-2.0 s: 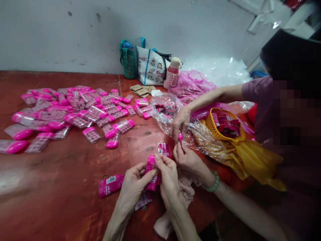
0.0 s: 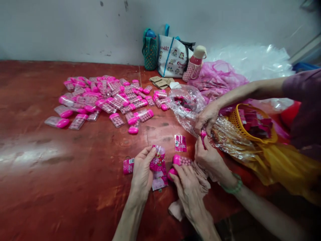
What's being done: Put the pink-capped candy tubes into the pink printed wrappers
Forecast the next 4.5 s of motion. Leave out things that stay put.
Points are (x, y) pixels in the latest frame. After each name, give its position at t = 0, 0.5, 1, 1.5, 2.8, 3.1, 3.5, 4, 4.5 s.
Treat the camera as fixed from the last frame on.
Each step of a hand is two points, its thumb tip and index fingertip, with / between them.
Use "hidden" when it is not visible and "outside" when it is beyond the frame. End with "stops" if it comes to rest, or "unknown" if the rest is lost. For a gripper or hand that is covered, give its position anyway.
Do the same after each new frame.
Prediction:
pink-capped candy tube: (174, 174) hidden hidden hidden (185, 181) (185, 181) (185, 181) (175, 173) (176, 163)
pink printed wrapper: (157, 157) (167, 158) (171, 163) (173, 166) (172, 164) (168, 155) (168, 155) (158, 150) (161, 149)
left hand: (158, 149)/(157, 148) (170, 151)/(163, 141) (172, 157)/(167, 152) (174, 158)/(172, 162) (174, 164)/(174, 163) (170, 158)/(167, 161) (168, 157)/(167, 156) (159, 148)/(155, 146) (160, 149)/(157, 148)
right hand: (195, 147)/(190, 143) (172, 167)/(172, 162) (173, 164)/(173, 171) (179, 162)/(176, 166) (178, 158)/(174, 158) (174, 159)/(171, 159) (181, 163)/(176, 160) (177, 176)/(178, 173) (177, 162)/(178, 158)

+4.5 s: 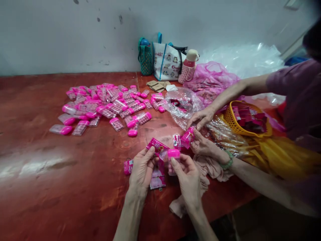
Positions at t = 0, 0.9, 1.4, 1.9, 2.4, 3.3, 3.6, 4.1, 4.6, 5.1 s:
pink printed wrapper: (158, 148) (160, 150) (160, 152) (157, 152) (159, 151) (162, 155) (155, 153) (156, 153) (158, 154) (158, 148)
left hand: (156, 148)/(154, 148) (162, 151)/(159, 148) (162, 149)/(160, 150) (160, 148)/(157, 147) (160, 147)/(158, 146) (166, 156)/(166, 158) (154, 149)/(154, 147) (156, 148)/(156, 146) (161, 147)/(161, 147) (164, 149)/(159, 146)
right hand: (174, 159)/(175, 156) (177, 158)/(177, 152) (182, 157)/(183, 146) (189, 144)/(196, 131) (189, 142)/(188, 134) (177, 158)/(173, 166) (181, 165)/(179, 161) (181, 161)/(181, 160) (176, 163)/(175, 161) (172, 166)/(170, 162)

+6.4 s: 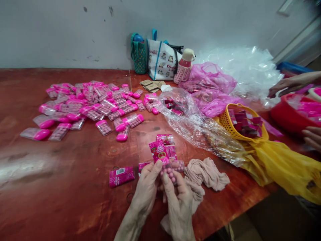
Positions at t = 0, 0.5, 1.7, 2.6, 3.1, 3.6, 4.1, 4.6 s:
pink-capped candy tube: (167, 171) (167, 174) (171, 171) (160, 174) (160, 174) (160, 174) (158, 169) (167, 175)
pink printed wrapper: (159, 152) (158, 154) (166, 157) (157, 158) (157, 158) (157, 158) (155, 156) (160, 159)
candy tube in pink barcode wrapper: (122, 175) (122, 175) (128, 178) (114, 178) (114, 173) stops
left hand: (163, 161)/(171, 161) (163, 160)/(173, 161) (140, 183)/(137, 166) (120, 182)/(114, 165) (46, 230)/(43, 216) (118, 193)/(123, 184) (156, 153)/(156, 148) (162, 167)/(161, 158)
right hand: (165, 177)/(161, 171) (166, 174)/(161, 169) (168, 175)/(167, 186) (153, 194)/(154, 192) (158, 192)/(156, 189) (173, 175)/(176, 163) (160, 176)/(164, 169) (167, 177)/(164, 177)

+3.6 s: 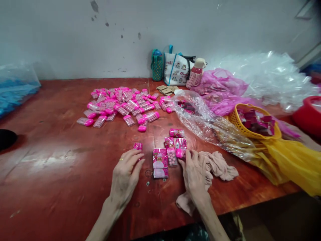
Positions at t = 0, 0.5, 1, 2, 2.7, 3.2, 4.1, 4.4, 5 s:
pink-capped candy tube: (172, 157) (171, 153) (179, 155) (176, 172) (163, 173) (166, 169) stops
pink printed wrapper: (169, 143) (169, 142) (173, 141) (167, 154) (155, 159) (160, 151) (143, 152) (153, 154) (153, 158)
left hand: (143, 160)/(146, 155) (170, 139)/(170, 137) (175, 146)/(174, 142) (173, 165)/(179, 162) (159, 169)/(163, 161) (161, 160)/(168, 154) (139, 151)/(137, 152) (149, 153)/(148, 153) (151, 153)/(151, 150)
right hand: (184, 158)/(187, 150) (173, 158)/(176, 155) (179, 156)/(176, 156) (176, 174)/(168, 171) (166, 178)/(159, 182) (168, 172)/(160, 174) (165, 168)/(163, 173) stops

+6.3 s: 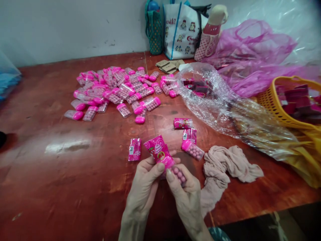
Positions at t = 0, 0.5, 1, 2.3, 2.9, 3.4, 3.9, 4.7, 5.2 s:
pink-capped candy tube: (174, 169) (173, 170) (165, 170) (172, 171) (154, 165) (100, 172) (94, 180) (102, 176) (104, 177)
pink printed wrapper: (159, 151) (163, 147) (162, 145) (180, 157) (158, 149) (99, 145) (93, 155) (98, 156) (101, 158)
left hand: (167, 163)/(170, 153) (166, 161)/(170, 157) (161, 163)/(166, 158) (167, 175)/(161, 160) (147, 166)/(145, 157) (97, 165)/(101, 161) (92, 168)/(102, 168) (96, 167)/(106, 173) (99, 167)/(107, 174)
right hand: (168, 173)/(167, 177) (168, 173)/(167, 170) (175, 172)/(169, 169) (162, 169)/(162, 172) (147, 165)/(144, 171) (101, 170)/(102, 164) (88, 179)/(97, 174) (86, 144)/(103, 148) (92, 146)/(105, 146)

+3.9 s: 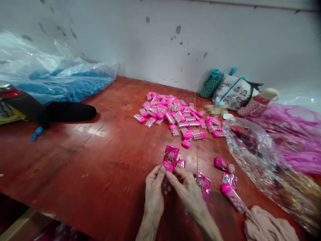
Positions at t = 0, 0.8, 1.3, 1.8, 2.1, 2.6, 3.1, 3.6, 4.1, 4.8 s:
pink-capped candy tube: (167, 176) (166, 176) (167, 178) (169, 178) (173, 171) (172, 170) (172, 172) (175, 173) (178, 175) (184, 182)
pink printed wrapper: (170, 157) (171, 159) (170, 162) (172, 160) (181, 156) (179, 157) (180, 156) (184, 160) (180, 162) (184, 167)
left hand: (166, 167)/(168, 170) (165, 167)/(168, 175) (166, 167)/(168, 177) (167, 169)/(170, 174) (176, 175)/(173, 165) (176, 173)/(173, 165) (174, 172)/(172, 171) (178, 176)/(175, 174) (175, 175)/(171, 171) (176, 170)/(183, 169)
right hand: (172, 174)/(170, 173) (169, 147)/(177, 155) (169, 150)/(176, 154) (179, 151)/(179, 162) (183, 160)/(175, 166) (180, 171)/(175, 172) (178, 164)/(176, 169) (176, 167)/(175, 173) (170, 171)/(171, 176) (183, 171)/(179, 175)

